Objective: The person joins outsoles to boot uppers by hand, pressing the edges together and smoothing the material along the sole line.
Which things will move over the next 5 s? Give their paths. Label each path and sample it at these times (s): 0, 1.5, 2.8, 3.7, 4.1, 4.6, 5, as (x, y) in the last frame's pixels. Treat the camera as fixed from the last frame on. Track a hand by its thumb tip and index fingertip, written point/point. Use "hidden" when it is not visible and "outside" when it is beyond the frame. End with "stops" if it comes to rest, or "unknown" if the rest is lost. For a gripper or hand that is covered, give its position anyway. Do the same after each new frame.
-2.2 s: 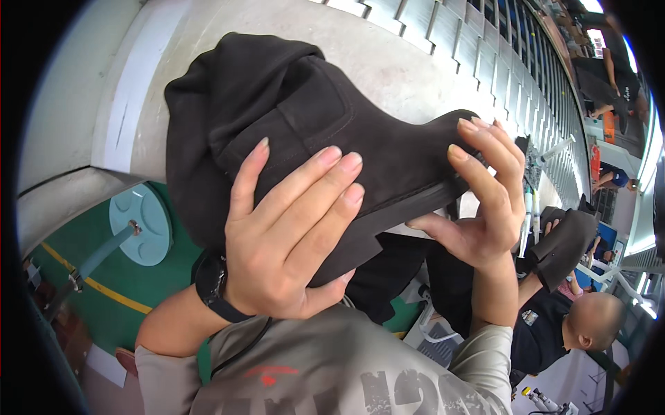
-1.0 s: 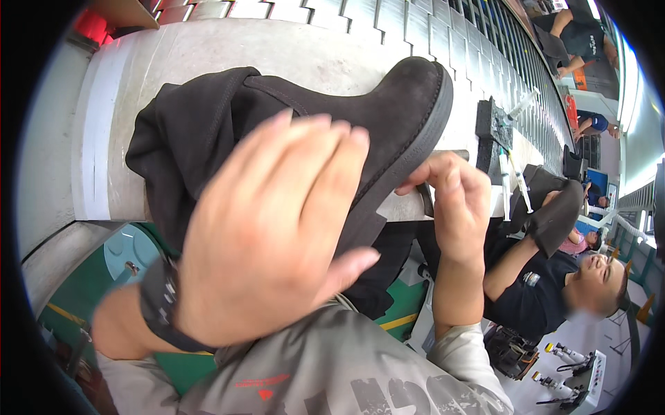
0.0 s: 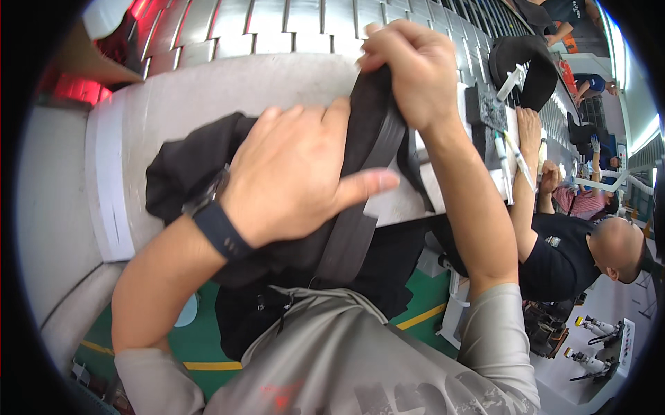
dark suede boot with attached sole: (301, 176) (281, 182) (295, 199) (277, 182) (283, 168) (276, 164) (461, 287)
left hand: (378, 176)/(337, 99) (321, 53)/(278, 78) (337, 109)/(330, 63) (343, 315)/(325, 191) (345, 321)/(317, 198) (225, 234)/(248, 193) (66, 243)/(133, 86)
right hand: (369, 27)/(367, 49) (436, 69)/(397, 57) (413, 123)/(396, 87) (397, 145)/(380, 184) (352, 151)/(360, 195) (347, 88)/(365, 79) (447, 385)/(608, 232)

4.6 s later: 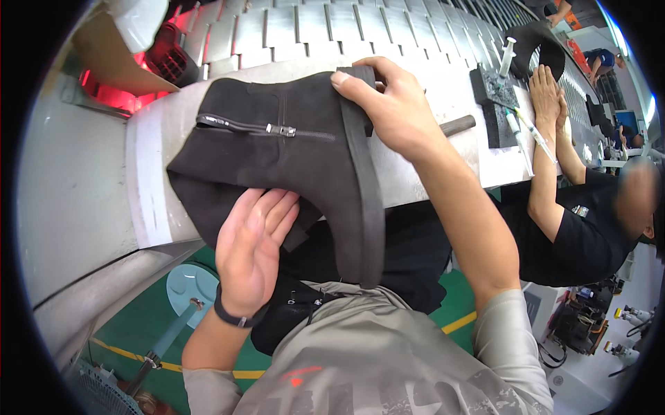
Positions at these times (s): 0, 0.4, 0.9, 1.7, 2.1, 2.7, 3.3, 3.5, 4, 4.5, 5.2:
dark suede boot with attached sole: (291, 150) (501, 259) (465, 243) (368, 266) (363, 259) (361, 253) (374, 242) (377, 244) outside outside outside
left hand: (247, 208)/(269, 180) (116, 167)/(180, 68) (181, 106)/(284, 40) (354, 197)/(288, 72) (338, 201)/(334, 123) (300, 88)/(353, 105) (333, 106)/(371, 118) (304, 98)/(345, 107) (290, 190)/(278, 170) (298, 198)/(287, 185) (286, 180)/(276, 173)
right hand: (344, 80)/(362, 74) (447, 324)/(590, 124) (411, 294)/(495, 209) (336, 257)/(372, 239) (332, 264)/(371, 240) (339, 255)/(348, 222) (370, 256)/(357, 225) (394, 255)/(370, 219) outside outside (377, 65)/(382, 59)

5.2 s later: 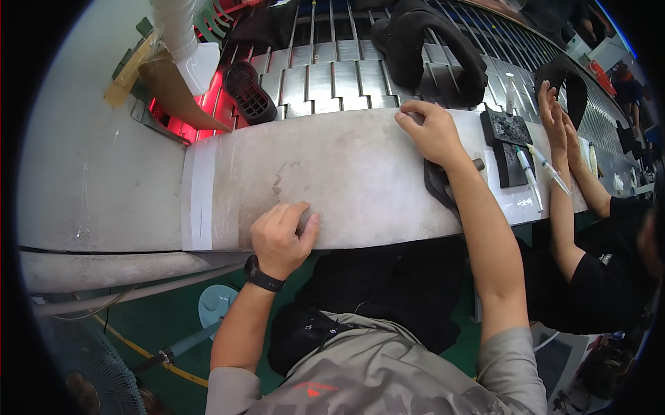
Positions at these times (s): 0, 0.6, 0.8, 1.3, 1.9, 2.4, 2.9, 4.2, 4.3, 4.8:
black rubber outsole with grid ribs: (250, 93) (252, 84) (246, 87) (359, 64) (372, 72) stops
black rubber outsole with grid ribs: hidden hidden hidden hidden hidden hidden hidden (305, 209) (296, 254) (327, 285)
left hand: (315, 213)/(307, 207) (274, 101)/(250, 88) (264, 100)/(249, 94) (375, 92)/(358, 81) (206, 129)/(202, 126) (193, 110)/(189, 110) (198, 104)/(195, 101) (303, 341)/(202, 147) (296, 338)/(229, 194) (306, 372)/(320, 313)
right hand: (399, 114)/(405, 109) (422, 128)/(424, 127) (424, 128)/(424, 128) (430, 125)/(430, 128) (432, 129)/(433, 132) (441, 141)/(438, 140) (430, 140)/(429, 138) (359, 238)/(350, 142) (332, 308)/(332, 190) (374, 337)/(348, 309)

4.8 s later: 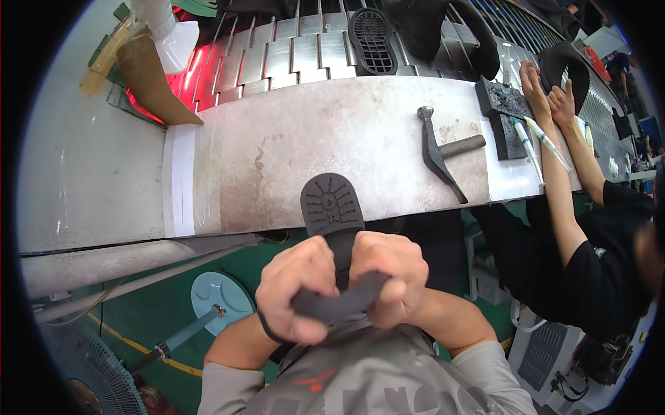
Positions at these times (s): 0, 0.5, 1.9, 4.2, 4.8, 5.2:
black rubber outsole with grid ribs: (337, 254) (314, 150) (345, 133) (365, 136) stops
dark suede boot upper with zipper: (262, 6) hidden outside (479, 278) (444, 286) (447, 277)
left hand: (321, 352)/(329, 286) (260, 10)/(292, 27) outside (432, 303)/(434, 257) (454, 278)/(465, 228) (451, 259)/(453, 198)
right hand: (395, 307)/(357, 281) (403, 124)/(395, 113) (365, 221)/(370, 184) (437, 267)/(451, 243) (454, 243)/(426, 229) (455, 254)/(430, 227)

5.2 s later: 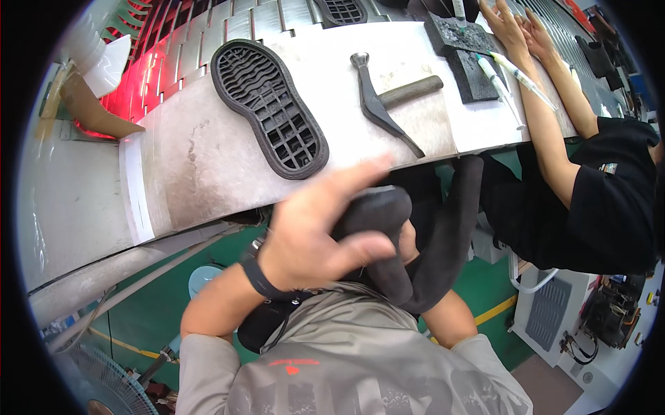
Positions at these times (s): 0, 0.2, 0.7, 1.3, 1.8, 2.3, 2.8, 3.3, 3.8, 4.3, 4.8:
black rubber outsole with grid ribs: (272, 107) (270, 110) (253, 186) (256, 222) (247, 231) (262, 218) (270, 219) (271, 217) (272, 213) (281, 210) (292, 232)
dark suede boot upper with zipper: (395, 259) (401, 230) (400, 229) (411, 225) (411, 236) (357, 293) (336, 297) (301, 305) (344, 289) (341, 278) (358, 285)
left hand: (388, 239)/(377, 160) (225, 48)/(196, 32) (180, 114)/(228, 104) (167, 165)/(229, 159) (160, 274)/(232, 147) (227, 343)/(272, 144) (272, 327)/(282, 156) (275, 324)/(285, 158) (285, 289)/(299, 152) (300, 241)/(304, 149) (313, 240)/(304, 154)
right hand: (413, 225)/(381, 196) (398, 199)/(359, 208) (391, 215)/(417, 175) (380, 204)/(368, 197) (392, 212)/(357, 226) (360, 247)/(320, 242) (359, 250)/(322, 242) unknown

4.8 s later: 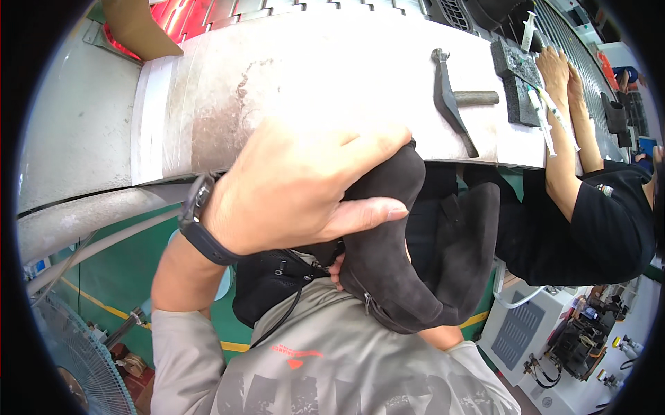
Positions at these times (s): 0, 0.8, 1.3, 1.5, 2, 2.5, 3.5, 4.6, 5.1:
black rubber outsole with grid ribs: (348, 197) (359, 200) (373, 176) (395, 191) (447, 125) (458, 24) (452, 5) outside outside
dark suede boot upper with zipper: (393, 265) (414, 240) (413, 243) (419, 254) (401, 254) (317, 115) (333, 69) (319, 77) (317, 80)
left hand: (383, 207)/(407, 119) (380, 164)/(402, 118) (384, 175)/(403, 122) (404, 197)/(420, 126) (415, 219)/(431, 31) (394, 87)/outside (400, 70)/outside (362, 32)/outside (360, 32)/outside
right hand: (379, 224)/(339, 239) (380, 240)/(351, 268) (372, 241)/(342, 254) (415, 228)/(373, 232) (430, 217)/(422, 170) (376, 121)/(405, 113) outside (372, 5)/outside (378, 6)/outside

